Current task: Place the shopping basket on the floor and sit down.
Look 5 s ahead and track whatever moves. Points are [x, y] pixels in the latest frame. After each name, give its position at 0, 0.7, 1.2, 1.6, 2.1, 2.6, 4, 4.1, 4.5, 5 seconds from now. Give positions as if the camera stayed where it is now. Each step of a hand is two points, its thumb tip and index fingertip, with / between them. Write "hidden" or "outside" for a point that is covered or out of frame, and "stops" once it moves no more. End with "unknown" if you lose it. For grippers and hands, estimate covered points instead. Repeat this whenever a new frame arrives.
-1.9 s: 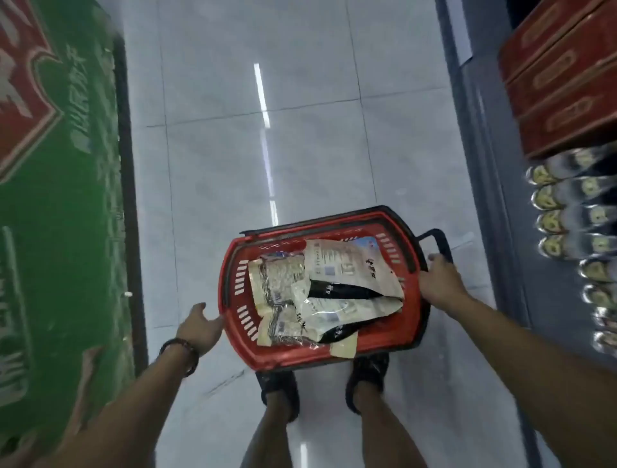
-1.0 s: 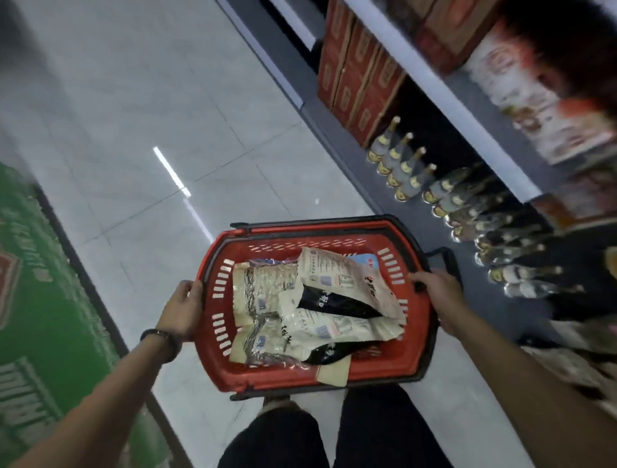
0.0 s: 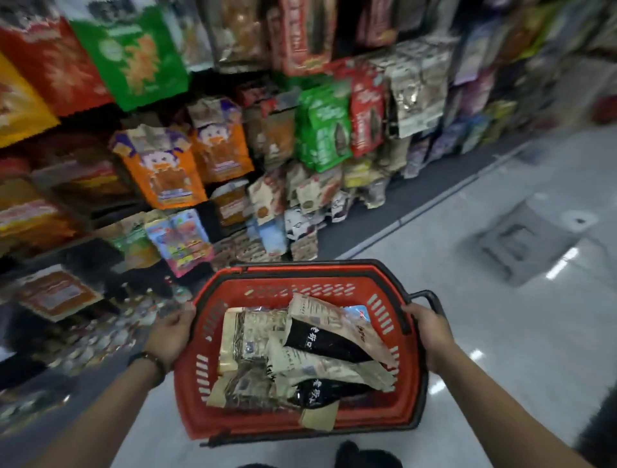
red shopping basket: [303, 349] [479, 225] [538, 182] [551, 144] [540, 115] [529, 108] [499, 163] [493, 171] [487, 181] [497, 176]
left hand: [195, 304]/[202, 326] [411, 171]/[404, 197] [471, 137]/[458, 164] [484, 114]/[475, 140] [484, 95]/[479, 121] [483, 85]/[477, 109] [468, 159]/[471, 171] [464, 168]/[464, 180] [463, 185]/[467, 191] [497, 165]/[496, 169]
right hand: [398, 311]/[392, 317] [587, 227]/[576, 233] outside/[616, 181] outside [587, 96]/[587, 95] [562, 92]/[555, 102] [510, 150]/[512, 154] [503, 157]/[504, 162] [499, 168]/[497, 172] [508, 163]/[505, 167]

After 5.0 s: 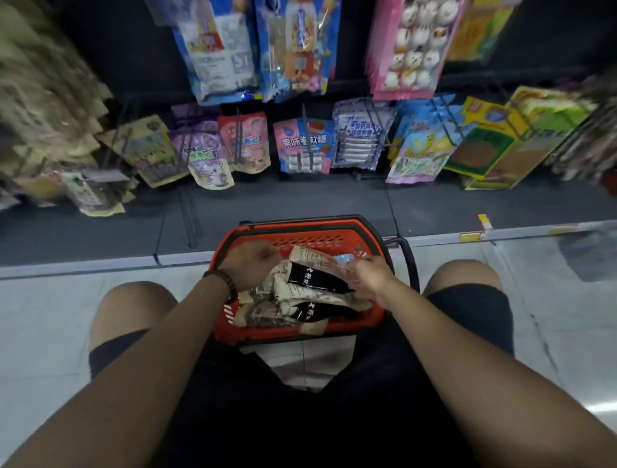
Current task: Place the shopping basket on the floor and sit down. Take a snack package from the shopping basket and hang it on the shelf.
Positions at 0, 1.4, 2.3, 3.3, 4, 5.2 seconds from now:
white and black sunflower seed bag: [321, 271] [332, 239] outside outside outside outside
left hand: [277, 256]/[276, 263] [308, 269]/[307, 269] outside outside outside outside
right hand: [340, 263]/[350, 265] [330, 240]/[341, 243] outside outside outside outside

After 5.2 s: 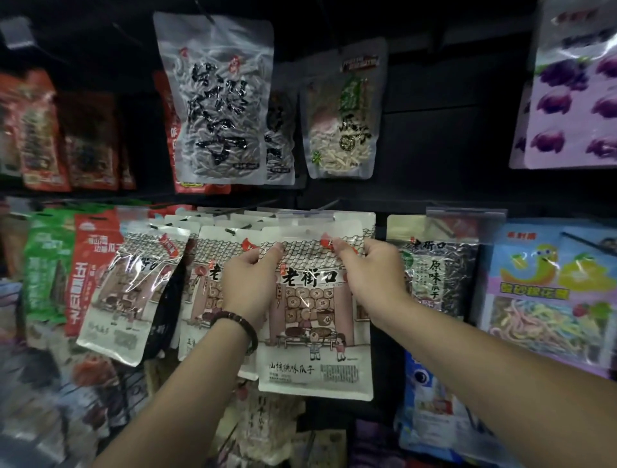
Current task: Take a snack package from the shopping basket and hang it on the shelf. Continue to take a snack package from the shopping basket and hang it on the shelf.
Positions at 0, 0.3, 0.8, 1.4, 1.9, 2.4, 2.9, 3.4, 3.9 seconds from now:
white and black sunflower seed bag: [314, 311] [312, 313] [323, 292] [322, 286] stops
left hand: [275, 243]/[274, 256] [281, 237]/[277, 255] [367, 312]/[331, 267] [373, 350]/[355, 309] outside outside outside outside outside
right hand: [338, 235]/[354, 262] [341, 234]/[357, 259] [350, 229]/[363, 258] [376, 282]/[388, 266] outside outside outside outside outside

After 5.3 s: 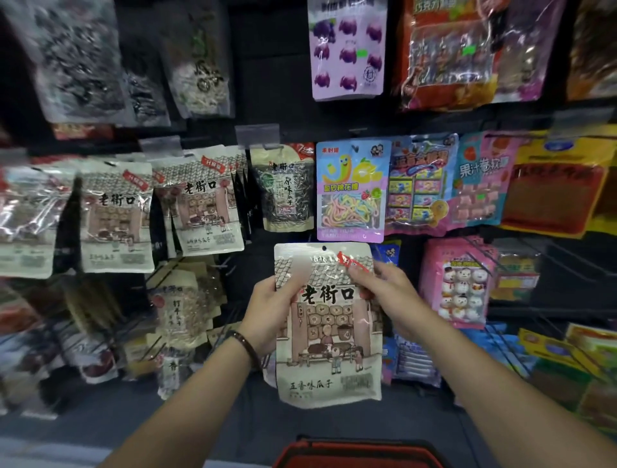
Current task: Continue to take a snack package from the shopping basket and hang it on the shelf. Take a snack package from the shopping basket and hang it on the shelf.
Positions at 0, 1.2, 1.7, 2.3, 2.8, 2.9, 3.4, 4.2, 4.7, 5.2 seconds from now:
white and black sunflower seed bag: [326, 323] [202, 229] [202, 218] [207, 221] [192, 208] [188, 213] stops
clear and cream sunflower seed bag: outside outside outside outside outside outside outside outside outside [394, 450]
left hand: [312, 266]/[309, 287] [156, 160]/[135, 174] [154, 154]/[136, 159] [163, 162]/[143, 164] [207, 240]/[201, 226] [240, 278]/[240, 266] outside/[337, 461] outside outside [371, 462]/[368, 429]
right hand: [347, 269]/[350, 272] [190, 162]/[202, 173] [187, 145]/[199, 163] [201, 156]/[220, 169] [255, 275]/[264, 276] [282, 319]/[286, 320] outside outside outside [438, 387]/[412, 395]

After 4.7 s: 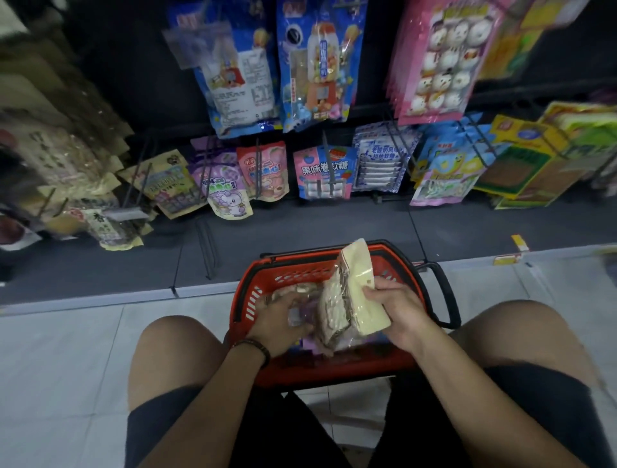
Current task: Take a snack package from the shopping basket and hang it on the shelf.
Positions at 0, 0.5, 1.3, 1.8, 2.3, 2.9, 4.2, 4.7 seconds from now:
clear and cream sunflower seed bag: [342, 299] [354, 261] [315, 131] [324, 126] [170, 34] outside outside outside
left hand: [315, 329]/[310, 301] [329, 272]/[326, 243] [341, 154]/[315, 150] [295, 101]/[301, 122] outside outside outside outside
right hand: [362, 294]/[355, 286] [413, 184]/[377, 200] [315, 220]/[317, 164] [360, 73]/[357, 88] outside outside outside outside

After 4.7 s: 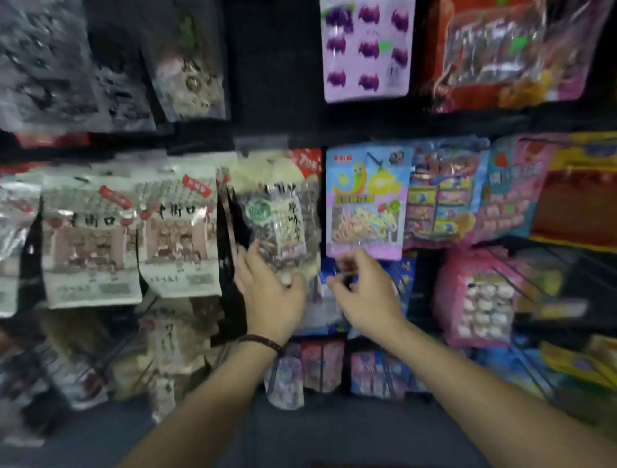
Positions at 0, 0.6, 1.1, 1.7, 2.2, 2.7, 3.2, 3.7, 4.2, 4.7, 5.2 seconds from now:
clear and cream sunflower seed bag: hidden outside outside outside outside outside outside outside outside [282, 321] [258, 211]
left hand: [297, 270]/[258, 241] outside outside outside outside outside [435, 460]/[403, 429] [397, 420]/[375, 390] [336, 352]/[330, 365] [260, 231]/[254, 239] [245, 157]/[217, 180]
right hand: [328, 278]/[337, 264] outside outside outside outside outside outside/[408, 449] [431, 409]/[425, 417] [383, 347]/[379, 356] [308, 236]/[312, 250] [292, 165]/[301, 187]

